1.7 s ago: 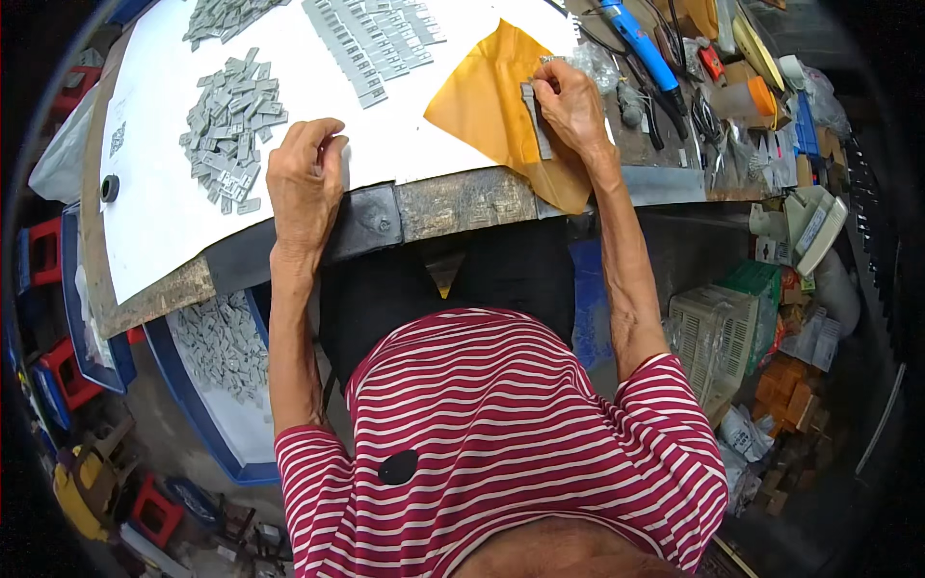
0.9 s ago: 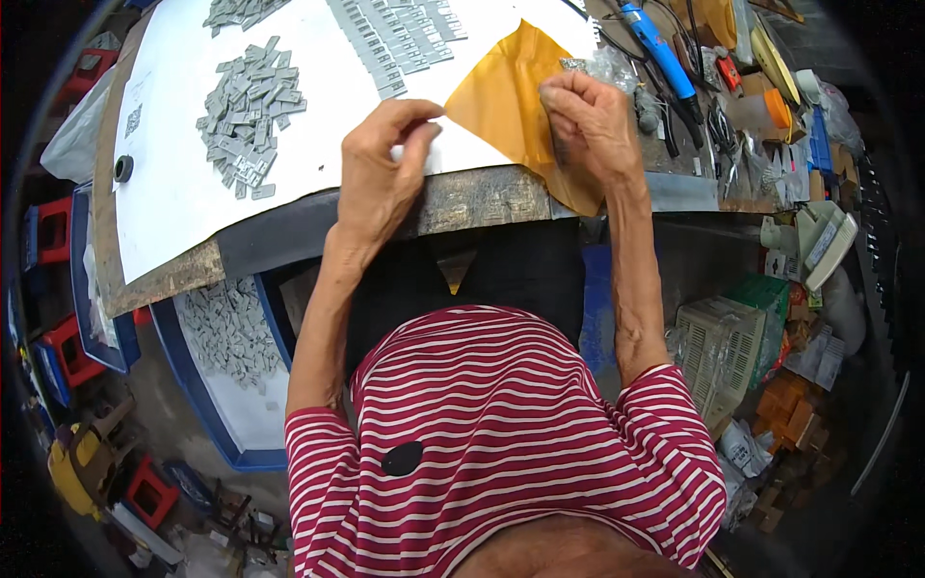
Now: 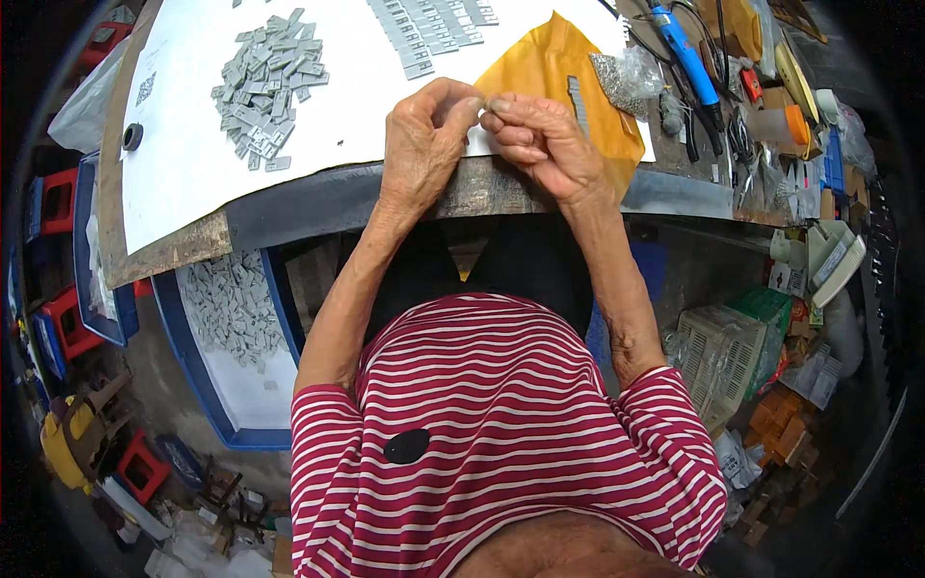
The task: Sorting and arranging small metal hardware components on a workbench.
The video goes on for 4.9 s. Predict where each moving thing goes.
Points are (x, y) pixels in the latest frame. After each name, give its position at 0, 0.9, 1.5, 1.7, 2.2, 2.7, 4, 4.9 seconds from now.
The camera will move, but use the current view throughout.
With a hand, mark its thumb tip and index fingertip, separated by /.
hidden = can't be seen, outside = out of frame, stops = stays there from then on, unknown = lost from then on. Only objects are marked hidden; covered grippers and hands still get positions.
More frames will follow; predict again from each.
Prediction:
small gray rectangular plate: hidden hidden hidden hidden hidden (343, 107) (467, 129) (468, 123)
tiny metal clip: (487, 104) (476, 115) (480, 124) (478, 124) (479, 129) (476, 131) (478, 126) (480, 117)
left hand: (473, 103)/(476, 105) (460, 112)/(456, 130) (373, 121)/(376, 124) (260, 154)/(263, 148) (298, 136)/(292, 124) (354, 114)/(358, 88) (457, 122)/(460, 119) (469, 130)/(468, 112)
right hand: (504, 102)/(493, 110) (492, 110)/(480, 116) (491, 120)/(487, 129) (489, 121)/(485, 128) (489, 126)/(486, 132) (486, 130)/(485, 135) (488, 122)/(486, 127) (491, 113)/(487, 117)

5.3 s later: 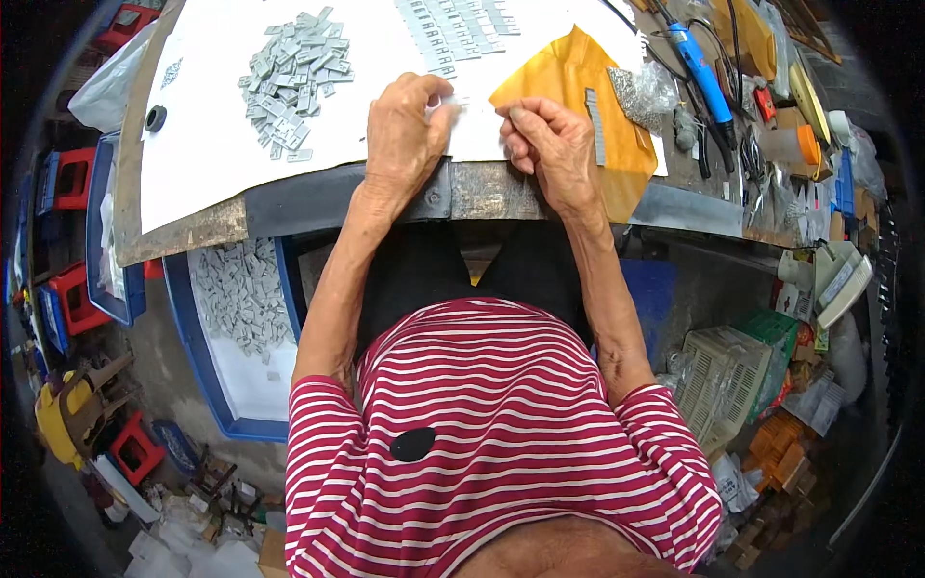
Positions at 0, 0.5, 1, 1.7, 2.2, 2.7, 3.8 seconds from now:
small gray rectangular plate: (449, 104) (395, 62) outside stops
heap of gray plates: (293, 82) (293, 82) (293, 82) (293, 82) (295, 89) (287, 118) (289, 114)
left hand: (453, 108)/(445, 95) (392, 70)/(387, 63) outside outside (345, 37)/(330, 22) (334, 79)/(332, 61) (450, 109)/(451, 102)
right hand: (516, 110)/(501, 115) (519, 126)/(506, 131) (516, 141)/(503, 142) (516, 151)/(503, 150) (499, 158)/(487, 160) (495, 175)/(485, 177) (612, 100)/(609, 96)

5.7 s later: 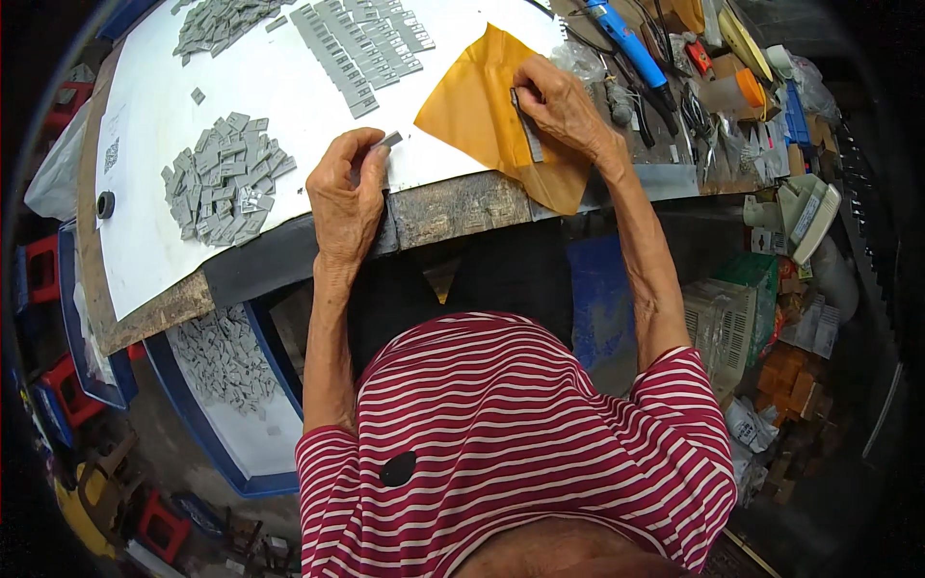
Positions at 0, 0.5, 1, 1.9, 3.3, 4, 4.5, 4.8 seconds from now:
small gray rectangular plate: hidden (390, 141) hidden hidden (418, 187) (419, 185) (434, 171) (434, 172)
tiny metal clip: hidden hidden hidden (525, 80) hidden (431, 171) (441, 156) (451, 149)
right hand: (525, 86)/(527, 80) (525, 86)/(528, 79) (527, 84)/(523, 75) (532, 82)/(531, 75) (452, 188)/(433, 186) (444, 162)/(436, 163) (450, 159)/(449, 166) (461, 152)/(457, 155)

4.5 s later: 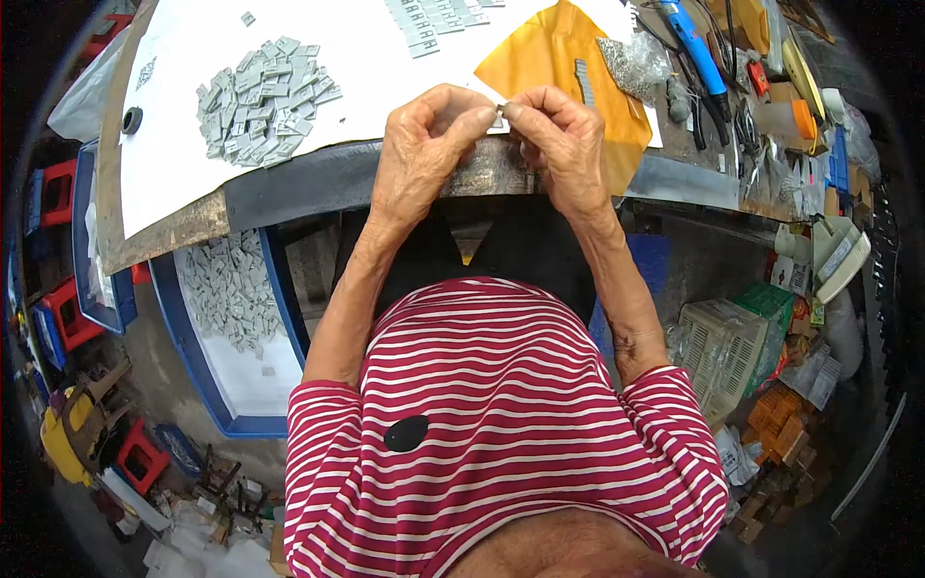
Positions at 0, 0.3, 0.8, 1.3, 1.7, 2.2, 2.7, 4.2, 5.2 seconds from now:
small gray rectangular plate: (490, 121) (489, 123) (489, 124) (499, 128) (488, 133) (474, 126) (487, 140) (482, 157) (481, 136)
tiny metal clip: (500, 108) (511, 103) (506, 124) (511, 133) (511, 134) (506, 139) (507, 138) (491, 160) (491, 132)
left hand: (488, 118)/(488, 118) (493, 137)/(491, 116) (499, 139)/(499, 127) (507, 141)/(517, 115) (486, 127)/(492, 109) (481, 134)/(485, 107) (484, 146)/(494, 132) (480, 154)/(491, 137) (475, 142)/(478, 128)
right hand: (509, 112)/(505, 121) (521, 108)/(516, 111) (516, 129)/(516, 130) (518, 139)/(522, 141) (521, 140)/(520, 142) (513, 144)/(512, 147) (513, 146)/(514, 150) (499, 157)/(494, 155) (503, 145)/(499, 138)

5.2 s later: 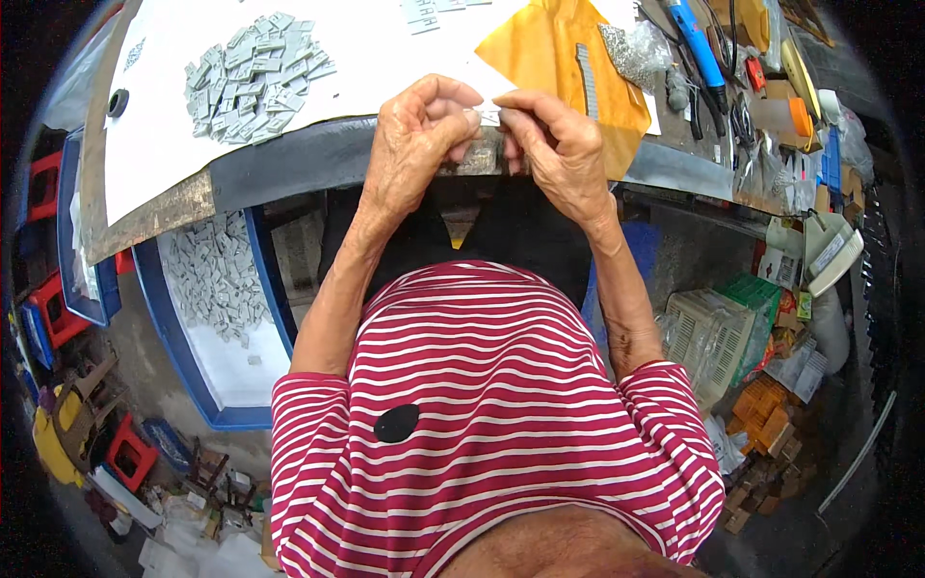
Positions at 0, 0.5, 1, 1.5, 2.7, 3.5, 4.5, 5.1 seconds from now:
left hand: (474, 120)/(478, 105) (475, 113)/(473, 99) (479, 117)/(475, 105) (478, 118)/(479, 108) (475, 122)/(480, 105) (483, 120)/(484, 114) (495, 131)/(493, 110) (479, 117)/(481, 98)
right hand: (503, 124)/(500, 116) (502, 120)/(502, 114) (500, 122)/(502, 115) (504, 123)/(504, 112) (501, 121)/(498, 111) (508, 116)/(497, 109) (515, 109)/(510, 106) (510, 102)/(499, 96)

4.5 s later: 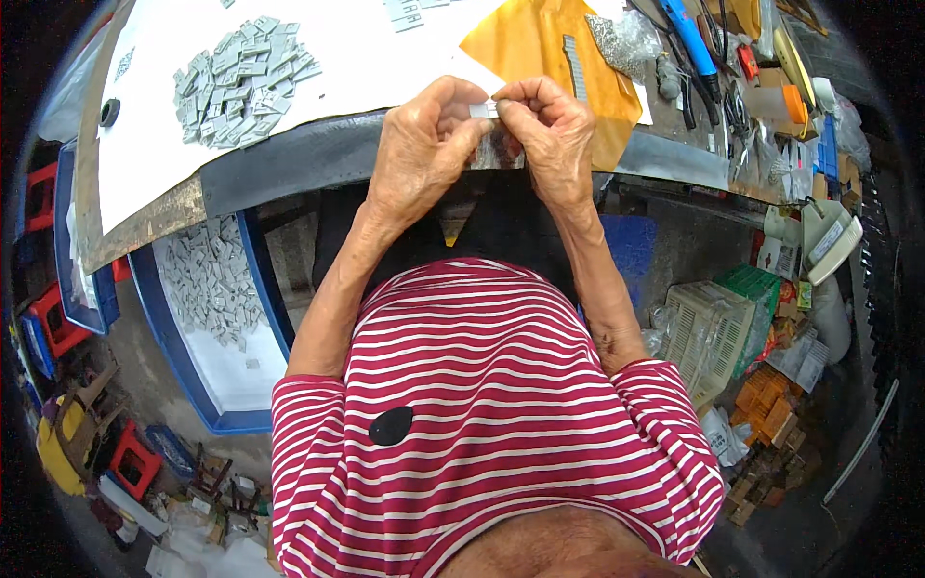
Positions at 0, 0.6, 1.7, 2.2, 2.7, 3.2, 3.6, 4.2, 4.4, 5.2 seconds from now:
small gray rectangular plate: (483, 110) (469, 102) (377, 11) outside outside outside stops
left hand: (482, 125)/(480, 104) (465, 113)/(466, 93) (381, 20)/(377, 6) outside outside outside outside (213, 10)/(220, 3) outside (234, 1)/outside
right hand: (501, 102)/(497, 100) (496, 96)/(485, 90) (487, 91)/(479, 80) (472, 108)/(469, 95) stops

